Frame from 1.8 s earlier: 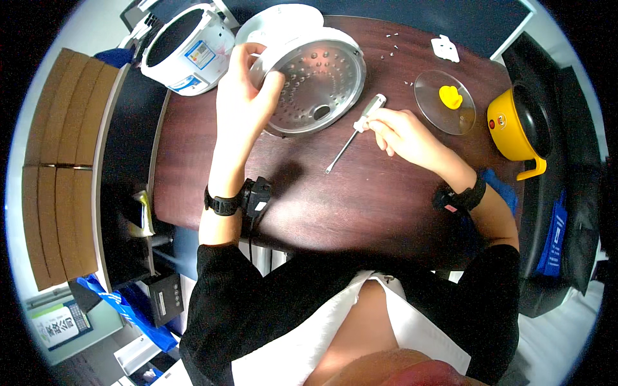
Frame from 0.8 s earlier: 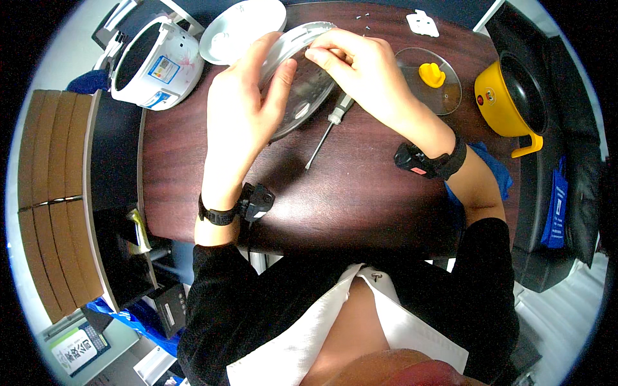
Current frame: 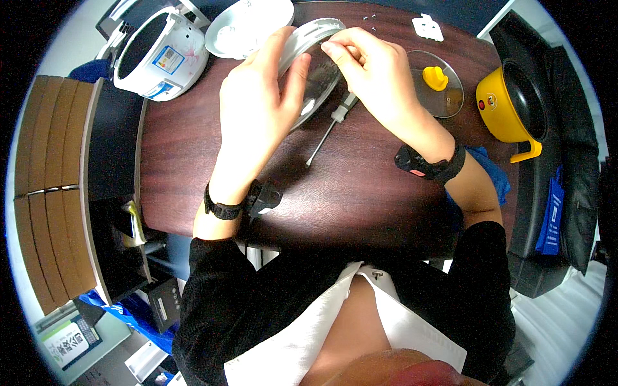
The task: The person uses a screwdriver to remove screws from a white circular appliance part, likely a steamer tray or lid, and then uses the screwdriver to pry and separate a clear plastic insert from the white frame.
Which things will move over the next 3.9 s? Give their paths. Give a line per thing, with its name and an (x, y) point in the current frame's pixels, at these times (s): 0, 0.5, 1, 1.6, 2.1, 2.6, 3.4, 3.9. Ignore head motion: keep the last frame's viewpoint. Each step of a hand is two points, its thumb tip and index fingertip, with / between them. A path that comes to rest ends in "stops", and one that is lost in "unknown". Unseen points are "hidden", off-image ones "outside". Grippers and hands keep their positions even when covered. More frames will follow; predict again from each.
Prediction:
white round cooker lid with dimpled metal plate: (309, 71) (304, 78) (287, 85) (289, 80) (291, 75) stops
small metal screw: (323, 43) (319, 45) (294, 46) (296, 47) (304, 40) (306, 37) stops
left hand: (305, 59)/(291, 36) (303, 64)/(286, 37) (270, 79)/(259, 43) (266, 106)/(259, 81) (267, 121)/(262, 117) (273, 120)/(266, 119) (286, 115)/(269, 128) (289, 119)/(274, 129)
right hand: (328, 51)/(333, 48) (327, 49)/(331, 40) (303, 46)/(305, 36) (304, 47)/(308, 37) (311, 40)/(315, 31) stops

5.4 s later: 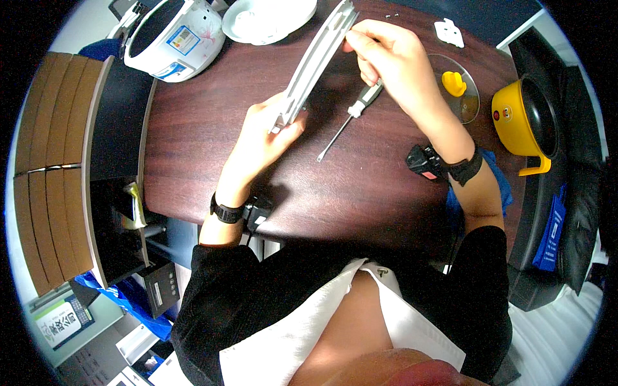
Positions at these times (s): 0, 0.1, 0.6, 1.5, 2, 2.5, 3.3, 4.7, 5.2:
white round cooker lid with dimpled metal plate: (315, 66) (315, 66) (312, 64) (288, 57) (268, 53) (285, 46) (342, 105) (321, 75) (331, 75)
small metal screw: hidden hidden hidden (407, 65) hidden hidden (362, 21) (378, 11) (385, 14)
left hand: (303, 126)/(300, 114) (303, 124)/(301, 112) (299, 120)/(296, 111) (277, 90)/(271, 86) (253, 76)/(247, 66) (248, 85)/(246, 62) (292, 118)/(296, 89) (273, 95)/(263, 76) (309, 116)/(304, 107)
right hand: (346, 41)/(346, 52) (357, 35)/(349, 52) (345, 36)/(351, 30) (412, 53)/(419, 54) (406, 62)/(409, 58) (361, 38)/(353, 40) (364, 29)/(367, 24) (388, 11)/(391, 11) (388, 15)/(385, 19)

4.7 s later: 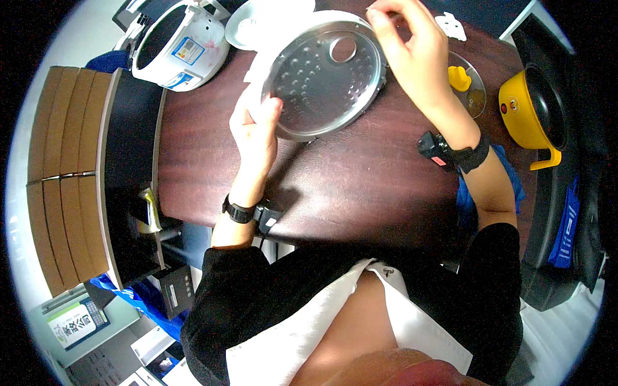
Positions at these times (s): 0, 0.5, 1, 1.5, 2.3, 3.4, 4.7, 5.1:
small metal screw: (368, 9) (380, 11) (321, 65) (322, 68) (321, 65) (324, 66) (322, 66) (327, 66)
left hand: (275, 99)/(266, 81) (314, 118)/(309, 110) (314, 119)/(312, 115) (317, 122)/(316, 121) (318, 122)/(316, 121) stops
right hand: (379, 8)/(383, 8) (384, 12)/(381, 17) (329, 73)/(338, 66) (327, 77)/(336, 70) (334, 70)/(334, 62) (330, 70)/(335, 66) stops

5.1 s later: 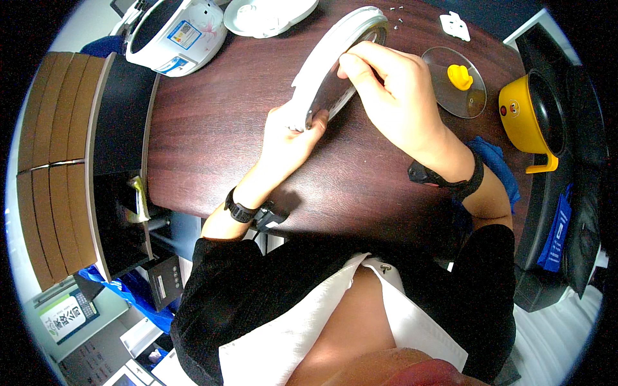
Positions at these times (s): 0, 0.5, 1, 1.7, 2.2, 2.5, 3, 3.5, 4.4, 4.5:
white round cooker lid with dimpled metal plate: (331, 68) (330, 67) (327, 67) (328, 68) (333, 74) (328, 69) (300, 58) (301, 58) (323, 62) (324, 62)
small metal screw: hidden hidden hidden hidden hidden hidden hidden (421, 62) (394, 31) (395, 32)
left hand: (325, 116)/(321, 112) (324, 116)/(320, 110) (322, 115)/(319, 112) (320, 117)/(318, 113) (326, 127)/(326, 124) (316, 118)/(314, 115) (291, 95)/(291, 84) (288, 93)/(288, 84) (299, 94)/(293, 72) (300, 94)/(293, 72)
right hand: (343, 60)/(344, 61) (339, 66)/(345, 63) (342, 67)/(347, 58) (342, 68)/(345, 61) (347, 73)/(346, 82) (349, 62)/(355, 81) (424, 68)/(429, 61) (426, 64)/(428, 57) (399, 27)/(393, 33) (399, 28)/(391, 34)

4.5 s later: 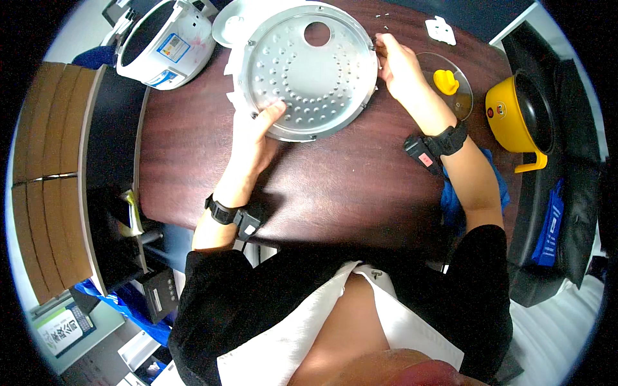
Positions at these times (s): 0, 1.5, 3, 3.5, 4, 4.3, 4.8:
white round cooker lid with dimpled metal plate: (305, 71) (324, 85) (322, 83) (320, 81) stops
small metal screw: (376, 38) (324, 66) (332, 59) (333, 60) (336, 61) stops
left hand: (282, 104)/(276, 83) (304, 129)/(299, 124) (308, 131)/(303, 130) (305, 131)/(302, 125) (306, 133)/(302, 127) (305, 134)/(301, 127) (302, 138)/(300, 124)
right hand: (379, 34)/(372, 40) (327, 69)/(336, 62) (336, 66)/(345, 62) (335, 69)/(343, 65) (336, 69)/(344, 67) (341, 67)/(338, 80) (338, 66)/(342, 65)

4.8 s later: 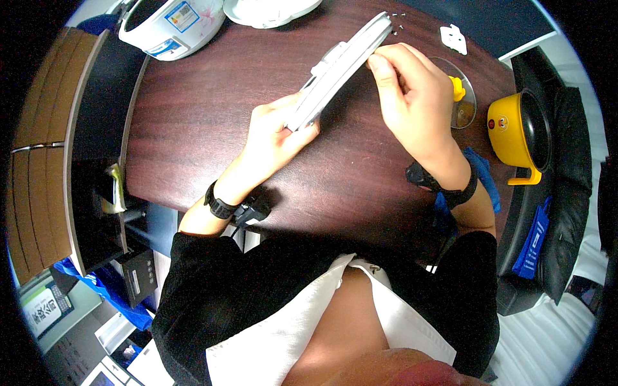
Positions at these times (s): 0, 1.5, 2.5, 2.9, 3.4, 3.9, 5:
white round cooker lid with dimpled metal plate: (339, 70) (268, 77) (277, 66) (282, 69) (289, 78) (300, 64) (273, 40)
screwdriver with grey and white handle: hidden (361, 74) (372, 40) (372, 40) (378, 43) (378, 48) (335, 75)
left hand: (315, 126)/(314, 112) (228, 61)/(245, 40) (245, 63)/(251, 38) (237, 76)/(243, 56) (241, 75)/(253, 61) (236, 66)/(263, 52) (258, 78)/(257, 66)
right hand: (372, 60)/(374, 59) (358, 79)/(361, 67) (362, 53)/(365, 57) (359, 48)/(358, 51) (361, 44)/(353, 43) (364, 47)/(358, 46) (348, 91)/(337, 71)

